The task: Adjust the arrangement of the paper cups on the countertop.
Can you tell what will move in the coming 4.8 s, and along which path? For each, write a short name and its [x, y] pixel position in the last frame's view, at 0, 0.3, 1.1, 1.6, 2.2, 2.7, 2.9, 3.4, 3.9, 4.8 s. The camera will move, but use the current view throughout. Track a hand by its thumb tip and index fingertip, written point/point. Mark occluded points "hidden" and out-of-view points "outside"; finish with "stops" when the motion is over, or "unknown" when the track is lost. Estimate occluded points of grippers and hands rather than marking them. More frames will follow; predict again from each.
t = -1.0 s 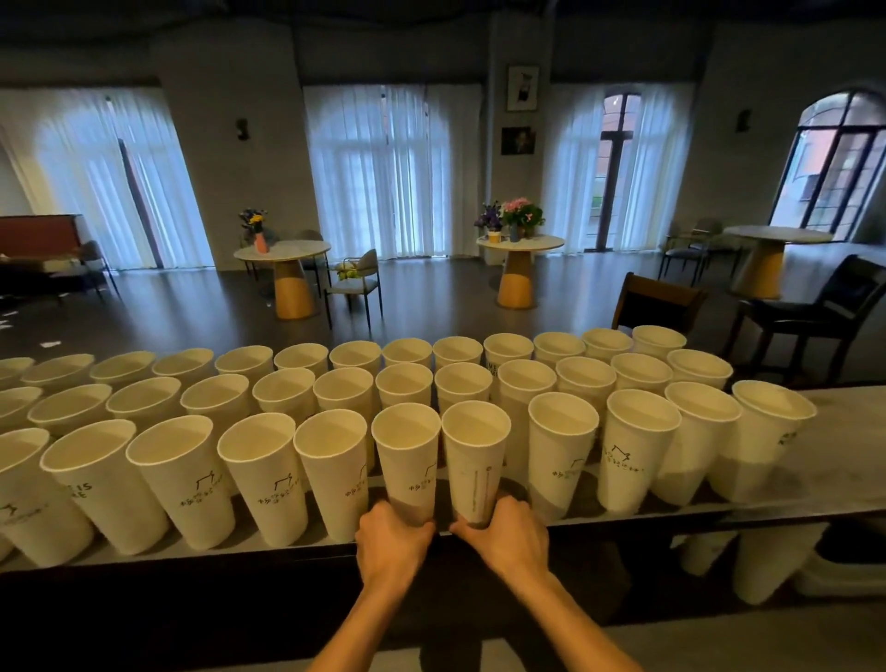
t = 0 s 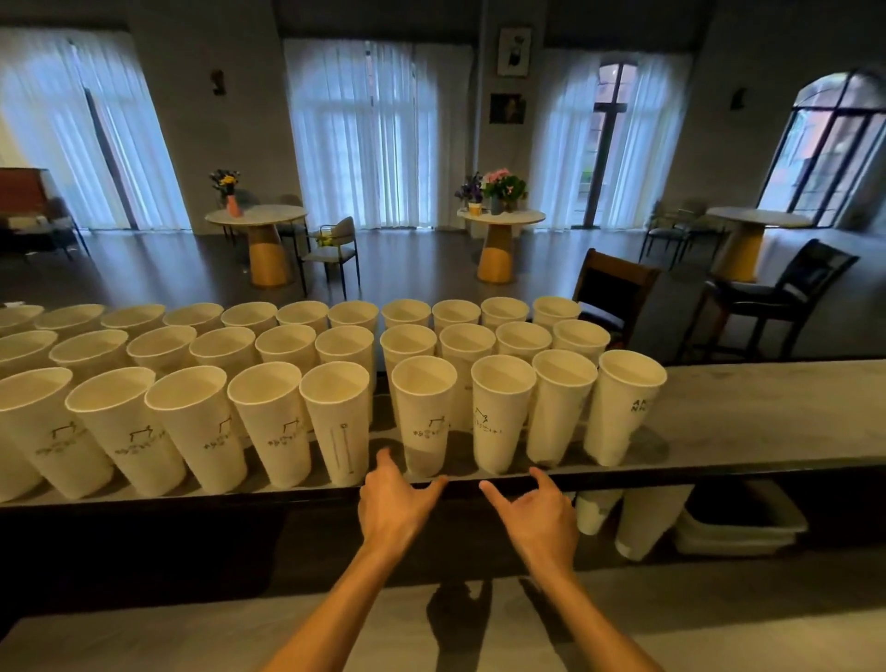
white paper cup with cat logo: [500, 412] [499, 411] [475, 412] stops
white paper cup with bold lettering: [559, 406] [559, 406] [559, 406] [559, 406] [558, 402] [541, 406] stops
white paper cup with bold lettering: [623, 406] [623, 406] [623, 406] [623, 406] [620, 403] [596, 403] stops
left hand: [446, 477]/[387, 444] [446, 471]/[403, 442] [433, 478]/[399, 458] [542, 492]/[512, 476] [580, 455]/[536, 433] [563, 458]/[530, 442] [562, 458]/[529, 443] [583, 440]/[587, 432] [527, 317]/[529, 309] [529, 310]/[522, 316]
right hand: [483, 481]/[536, 464] [470, 465]/[509, 449] [459, 471]/[502, 449] [565, 477]/[588, 491] [595, 457]/[620, 429] [575, 458]/[599, 430] [578, 458]/[602, 430] [639, 441]/[638, 413] [621, 302]/[621, 319] [577, 308]/[583, 318]

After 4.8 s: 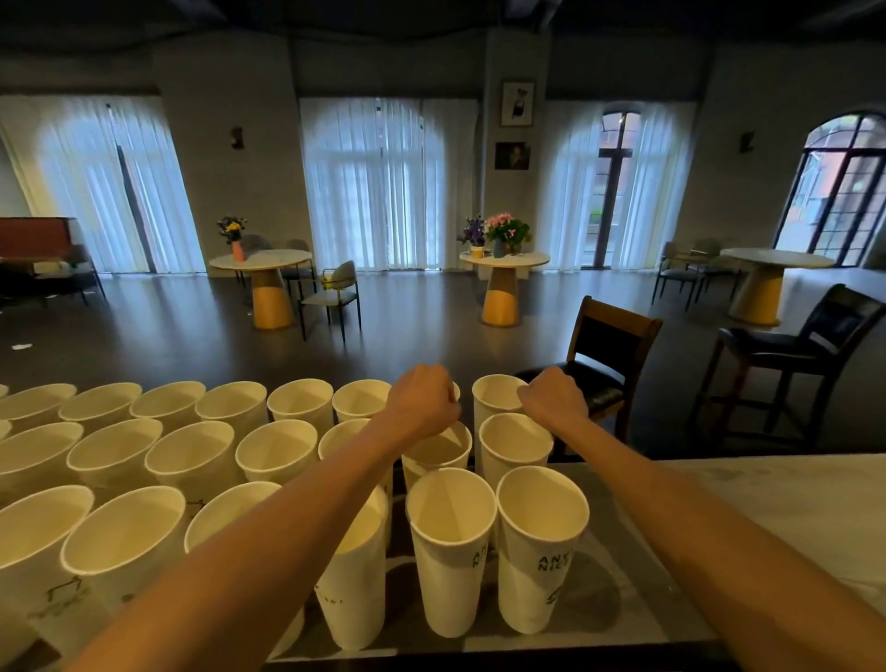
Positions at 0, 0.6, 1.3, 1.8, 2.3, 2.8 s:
left hand: [456, 396]/[448, 403] [458, 391]/[448, 398] [460, 422]/[456, 418] [170, 477]/[177, 482] outside/[13, 543] outside
right hand: [524, 391]/[530, 406] [522, 381]/[536, 405] [558, 397]/[578, 440] [318, 417]/[321, 419] [9, 557]/[36, 561] [6, 540]/[31, 553]

